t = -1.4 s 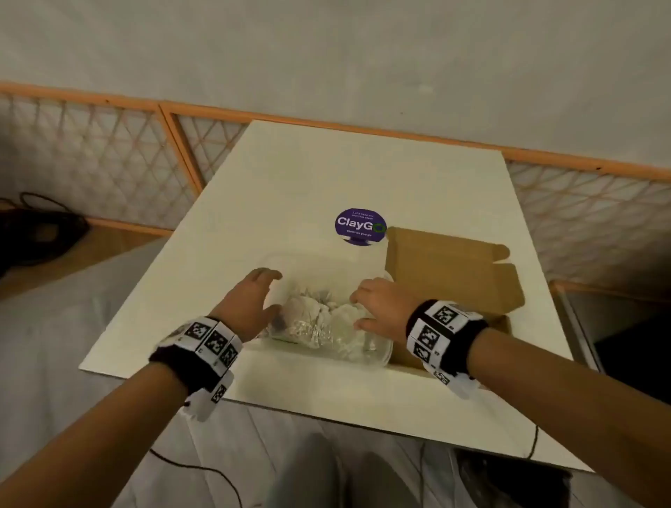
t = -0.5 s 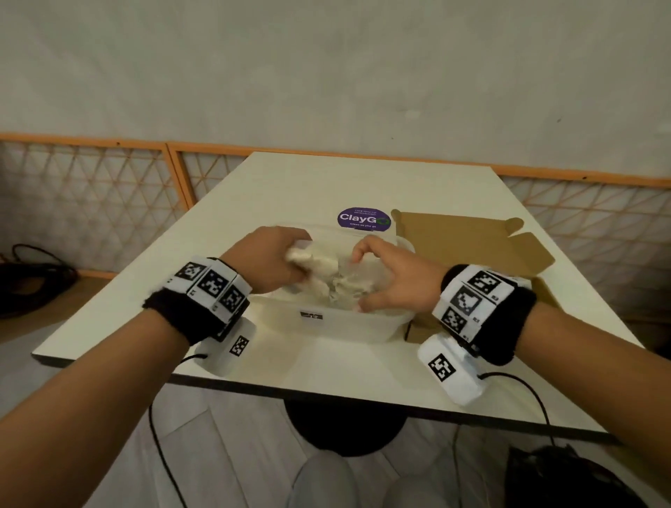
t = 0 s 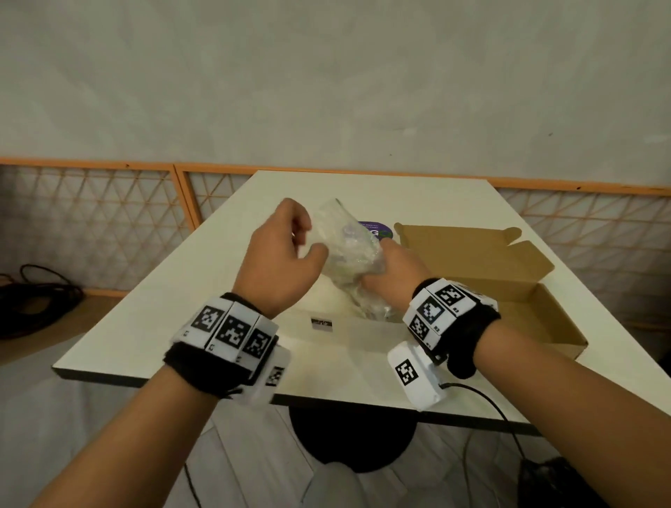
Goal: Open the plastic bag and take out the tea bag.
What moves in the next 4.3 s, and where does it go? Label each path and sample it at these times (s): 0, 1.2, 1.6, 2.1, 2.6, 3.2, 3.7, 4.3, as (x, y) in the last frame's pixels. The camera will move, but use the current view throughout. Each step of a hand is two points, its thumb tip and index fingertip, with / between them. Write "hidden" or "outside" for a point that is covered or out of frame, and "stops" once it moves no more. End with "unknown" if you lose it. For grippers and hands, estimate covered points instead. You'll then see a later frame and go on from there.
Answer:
clear zip bag of tea bags: (349, 257) (352, 273) (359, 272) (363, 267) (364, 267) (361, 268) (362, 269) (374, 262)
left hand: (324, 247)/(315, 231) (357, 240)/(353, 253) (352, 251)/(355, 252) (334, 239)/(334, 236) (325, 246)/(317, 231) (329, 222)/(327, 241) (322, 241)/(342, 237) (344, 222)/(344, 244)
right hand: (360, 274)/(370, 258) (355, 256)/(349, 257) (353, 263)/(366, 265) (404, 220)/(394, 229) (389, 276)/(389, 280) (379, 224)/(374, 244) (398, 252)/(396, 256) (399, 230)/(389, 236)

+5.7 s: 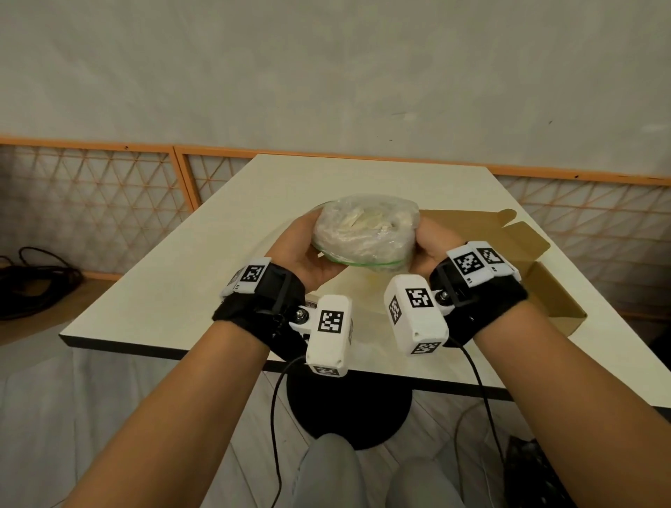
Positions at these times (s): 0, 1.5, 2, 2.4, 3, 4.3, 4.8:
clear zip bag of tea bags: (367, 233) (368, 234) (365, 244) (352, 252) (357, 243) (369, 243) (354, 266)
left hand: (341, 208)/(349, 212) (344, 201)/(349, 211) (335, 216)/(345, 228) (325, 209)/(348, 234) (325, 205)/(347, 220) (332, 240)/(349, 240) (318, 252)/(319, 247)
right hand: (386, 219)/(370, 217) (376, 192)/(380, 199) (391, 216)/(386, 216) (366, 222)/(367, 222) (373, 190)/(374, 187) (372, 255)/(367, 231) (367, 270)/(373, 241)

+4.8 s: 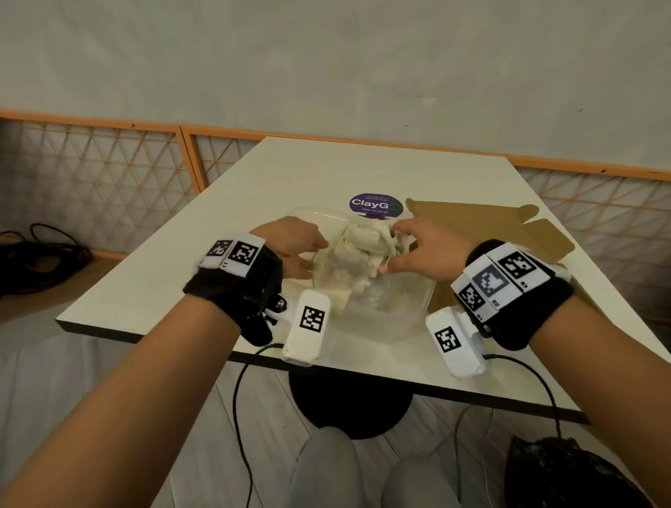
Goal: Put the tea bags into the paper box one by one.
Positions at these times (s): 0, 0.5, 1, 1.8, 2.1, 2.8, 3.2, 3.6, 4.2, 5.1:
clear zip bag of tea bags: (362, 262) (343, 268) (355, 257) stops
bunch of tea bags: hidden hidden hidden (356, 216) (313, 212) (315, 203) (336, 213) (279, 199) (324, 235) (276, 204)
left hand: (323, 244)/(326, 239) (310, 225)/(315, 235) (312, 265)/(308, 272) (350, 183)/(362, 206) (308, 206)/(315, 203) (312, 206)/(317, 186) (342, 178)/(355, 191) (279, 171)/(287, 173) (347, 216)/(346, 214) (291, 189)/(290, 186)
right hand: (375, 267)/(383, 234) (360, 256)/(368, 225) (335, 300)/(318, 289) (357, 207)/(365, 213) (353, 229)/(367, 200) (383, 175)/(382, 165) (351, 211)/(356, 197) (342, 262)/(350, 254) (382, 202)/(382, 206) (317, 234)/(311, 224)

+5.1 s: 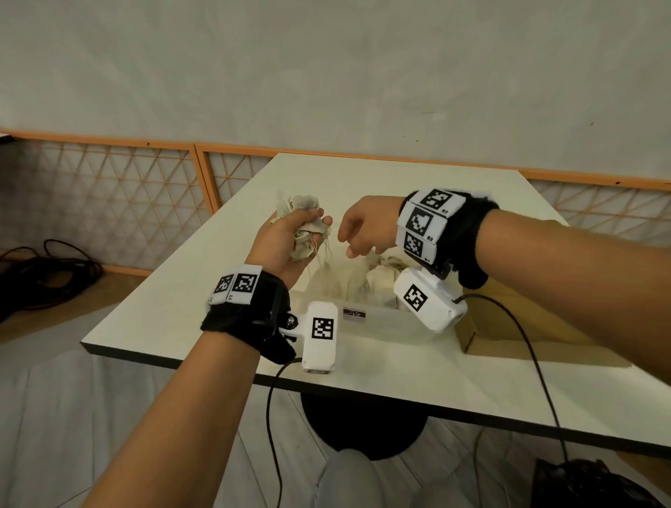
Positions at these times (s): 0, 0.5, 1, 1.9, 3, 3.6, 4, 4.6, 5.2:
brown paper box: (529, 309) (529, 309) (529, 309) (529, 309) (566, 334) (539, 318) stops
bunch of tea bags: (302, 225) (291, 226) (296, 225) (351, 234) (481, 294) (422, 319) (413, 325) stops
white tea bag: hidden hidden hidden hidden hidden (441, 306) (449, 307) (489, 305) (468, 309)
left hand: (317, 210)/(317, 206) (303, 208)/(304, 206) (305, 205)/(312, 206) (370, 219)/(372, 216) (490, 270)/(521, 282) (437, 302)/(448, 310) (436, 309)/(443, 304) (432, 302)/(436, 302) (429, 300)/(436, 301)
right hand: (343, 255)/(336, 245) (335, 297)/(314, 287) (300, 255)/(330, 257) (369, 204)/(368, 198) (509, 385)/(471, 371) (463, 317)/(455, 305) (454, 298)/(455, 296) (479, 287)/(475, 279) (466, 292)/(463, 286)

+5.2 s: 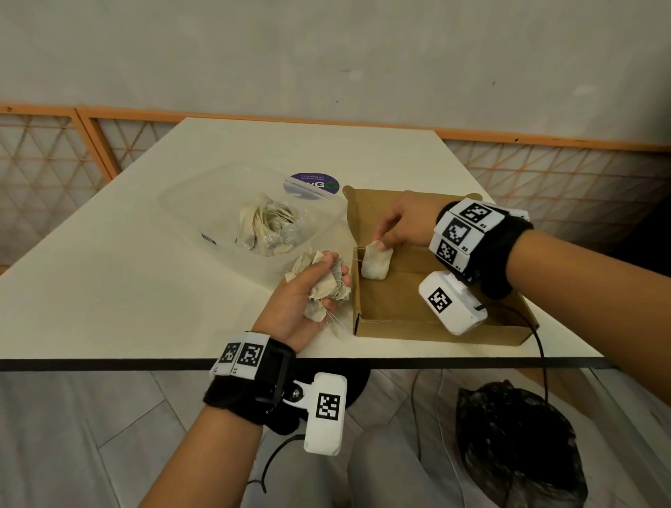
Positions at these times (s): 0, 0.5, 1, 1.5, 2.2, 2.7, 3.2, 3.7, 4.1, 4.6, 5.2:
white tea bag: hidden hidden hidden (345, 237) (345, 251) (342, 256) (338, 260) (335, 264) (357, 263) (361, 268) (353, 277)
left hand: (333, 256)/(341, 257) (317, 245)/(339, 255) (328, 252)/(345, 255) (319, 239)/(354, 250) (335, 263)/(333, 260) (329, 254)/(343, 254) (318, 255)/(344, 264) (327, 256)/(352, 259) (338, 256)/(345, 256) (336, 264)/(331, 262) (338, 259)/(345, 263)
right hand: (375, 246)/(373, 241) (364, 226)/(362, 220) (327, 284)/(313, 254) (352, 241)/(353, 242) (357, 258)/(350, 237) (365, 244)/(365, 236) (321, 279)/(318, 266) (343, 260)/(332, 257) (361, 245)/(352, 239) (360, 247)/(359, 242) (350, 261)/(347, 256)

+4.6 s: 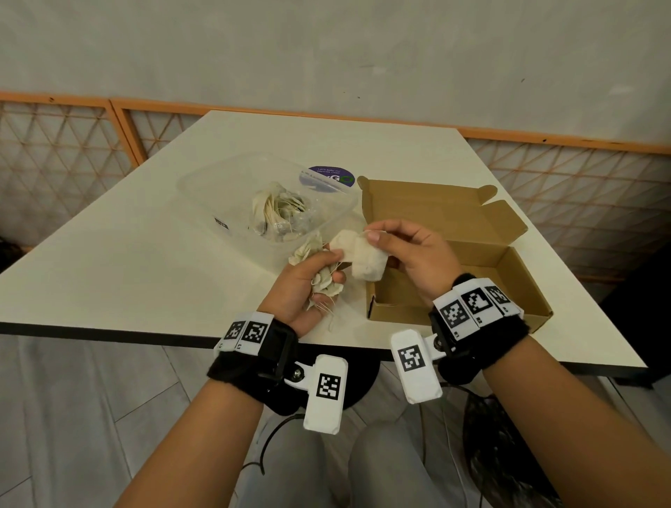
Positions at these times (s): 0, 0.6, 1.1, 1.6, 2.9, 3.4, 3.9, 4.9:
white tea bag: (368, 258) (359, 267) (359, 272) (368, 250) (363, 256) (392, 221) (388, 252) (386, 255)
left hand: (343, 253)/(339, 251) (345, 248)/(352, 252) (347, 244)/(360, 252) (351, 253)/(348, 252) (359, 260)/(356, 253) (343, 245)/(353, 250) stops
right hand: (368, 237)/(367, 232) (357, 251)/(354, 244) (356, 259)/(351, 235) (365, 238)/(365, 228) (362, 244)/(362, 241) (398, 211)/(399, 205) (398, 244)/(393, 235) (389, 255)/(397, 266)

